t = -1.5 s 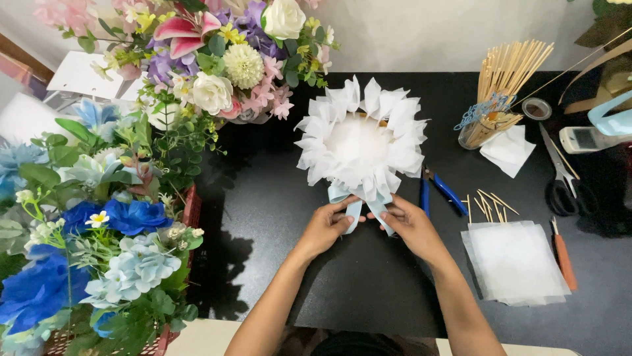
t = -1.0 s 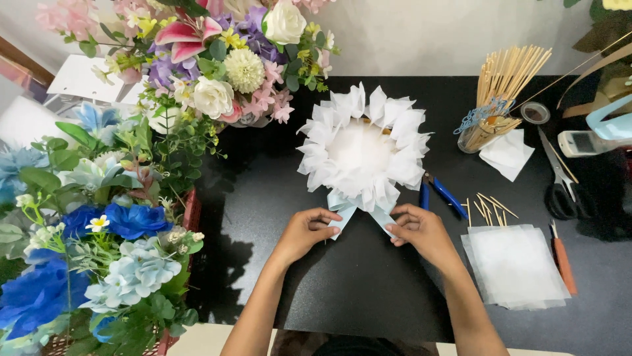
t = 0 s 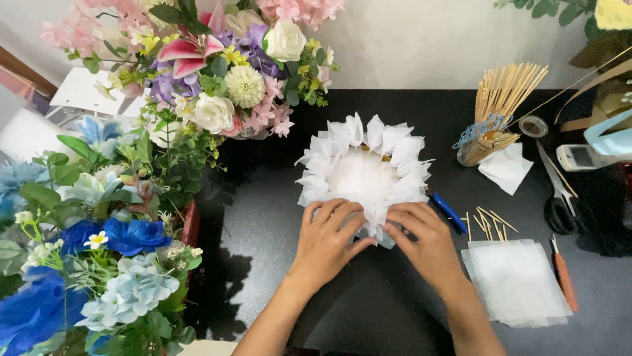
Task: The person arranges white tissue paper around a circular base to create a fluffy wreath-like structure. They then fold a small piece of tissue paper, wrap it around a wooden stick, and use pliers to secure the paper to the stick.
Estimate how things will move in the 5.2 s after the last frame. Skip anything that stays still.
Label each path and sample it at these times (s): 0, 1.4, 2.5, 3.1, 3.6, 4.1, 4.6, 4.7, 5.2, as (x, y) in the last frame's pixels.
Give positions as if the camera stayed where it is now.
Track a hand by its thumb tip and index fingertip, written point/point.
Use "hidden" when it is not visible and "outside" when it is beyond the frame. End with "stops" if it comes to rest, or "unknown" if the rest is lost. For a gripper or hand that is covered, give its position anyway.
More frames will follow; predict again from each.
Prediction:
left hand: (369, 238)/(366, 221) (380, 229)/(382, 222) (357, 232)/(361, 222) (313, 195)/(305, 178) (319, 204)/(314, 203) (336, 234)/(336, 231) (337, 229)/(337, 225) (337, 228)/(340, 224) (353, 213)/(361, 202)
right hand: (386, 224)/(382, 215) (393, 218)/(387, 217) (388, 220)/(385, 222) (364, 222)/(357, 214) (394, 213)/(389, 206) (375, 241)/(368, 236) (364, 238)/(358, 229) (368, 237)/(361, 227) (368, 240)/(365, 249)

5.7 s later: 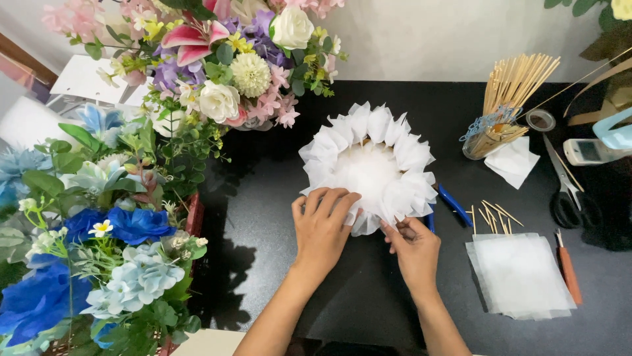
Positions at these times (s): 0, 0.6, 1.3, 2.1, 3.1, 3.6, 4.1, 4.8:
left hand: (356, 210)/(359, 197) (368, 220)/(364, 195) (368, 217)/(365, 202) (364, 216)/(360, 203) (349, 213)/(348, 189) (352, 218)/(348, 190) (352, 215)/(361, 181) (352, 215)/(361, 209)
right hand: (385, 226)/(388, 226) (392, 227)/(399, 220) (415, 207)/(421, 209) (417, 208)/(422, 192) (368, 219)/(365, 207) (385, 239)/(372, 237) (387, 194)/(378, 170) (389, 190)/(376, 185)

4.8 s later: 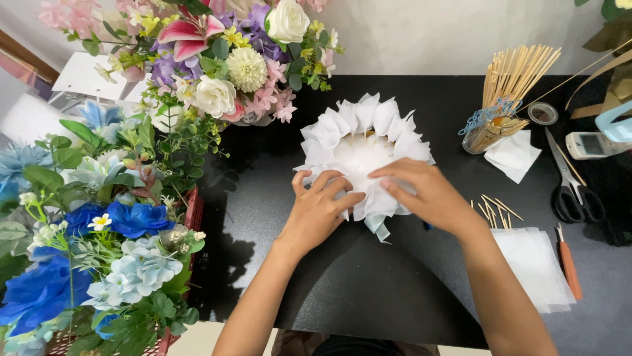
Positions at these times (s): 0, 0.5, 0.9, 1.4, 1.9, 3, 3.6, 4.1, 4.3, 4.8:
left hand: (348, 208)/(356, 202) (338, 201)/(341, 188) (335, 199)/(337, 195) (328, 186)/(330, 184) (286, 184)/(304, 159) (277, 179)/(298, 153) (284, 182)/(302, 152) (285, 183)/(295, 152) (285, 183)/(295, 151) (283, 177)/(297, 149)
right hand: (383, 183)/(371, 178) (381, 207)/(380, 200) (391, 200)/(388, 196) (374, 209)/(375, 205) (347, 182)/(339, 184) (339, 175)/(334, 168) (329, 167)/(333, 169) (348, 160)/(338, 151) (343, 166)/(331, 158) (329, 180)/(326, 175)

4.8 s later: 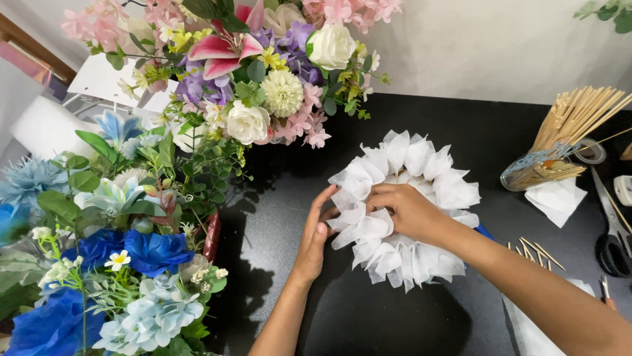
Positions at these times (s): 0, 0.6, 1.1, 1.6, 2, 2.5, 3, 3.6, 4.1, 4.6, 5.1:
right hand: (366, 223)/(364, 218) (393, 206)/(391, 197) (386, 204)/(369, 203) (362, 213)/(366, 216) (384, 204)/(377, 197) (369, 200)/(365, 202) (383, 205)/(378, 189) (372, 204)/(374, 201) (377, 210)/(376, 204) (377, 194)/(376, 192) (371, 195)/(373, 199)

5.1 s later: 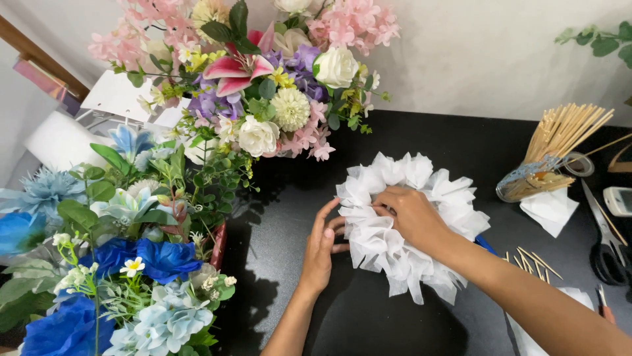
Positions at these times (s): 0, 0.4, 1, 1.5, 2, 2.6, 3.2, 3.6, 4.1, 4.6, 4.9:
left hand: (329, 228)/(337, 200) (332, 230)/(338, 201) (333, 228)/(339, 203) (333, 229)/(340, 204) (335, 230)/(344, 204) (337, 230)/(345, 202) (338, 231)/(345, 204) (337, 231)/(343, 206) (336, 231)/(344, 205) (340, 231)/(348, 207) (340, 232)/(350, 206)
right hand: (374, 205)/(375, 209) (377, 209)/(376, 207) (383, 200)/(383, 198) (387, 207)/(382, 199) (390, 196)/(391, 190) (382, 196)/(393, 200) (402, 198)/(398, 192) (391, 195)/(390, 194) (392, 201)/(386, 192) (403, 207)/(400, 198) (406, 203)/(402, 199)

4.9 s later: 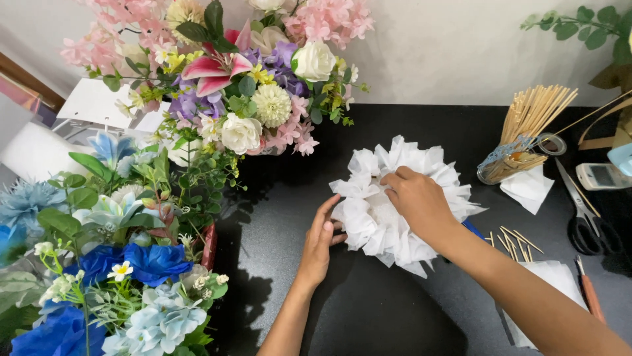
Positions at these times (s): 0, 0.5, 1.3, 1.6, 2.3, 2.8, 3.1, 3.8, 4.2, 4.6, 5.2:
left hand: (327, 221)/(336, 196) (328, 220)/(327, 189) (330, 220)/(337, 196) (331, 218)/(340, 197) (329, 219)/(341, 199) (327, 218)/(338, 198) (330, 218)/(334, 193) (340, 228)/(334, 197) (337, 231)/(336, 198) (339, 231)/(336, 197) (347, 238)/(353, 217)
right hand: (390, 190)/(387, 186) (391, 204)/(386, 199) (381, 193)/(377, 184) (371, 167)/(370, 167) (368, 200)/(364, 200) (364, 200)/(362, 202) (370, 204)/(361, 191) (376, 196)/(371, 193) (367, 203)/(365, 203) (367, 209)/(368, 211) (393, 208)/(381, 217)

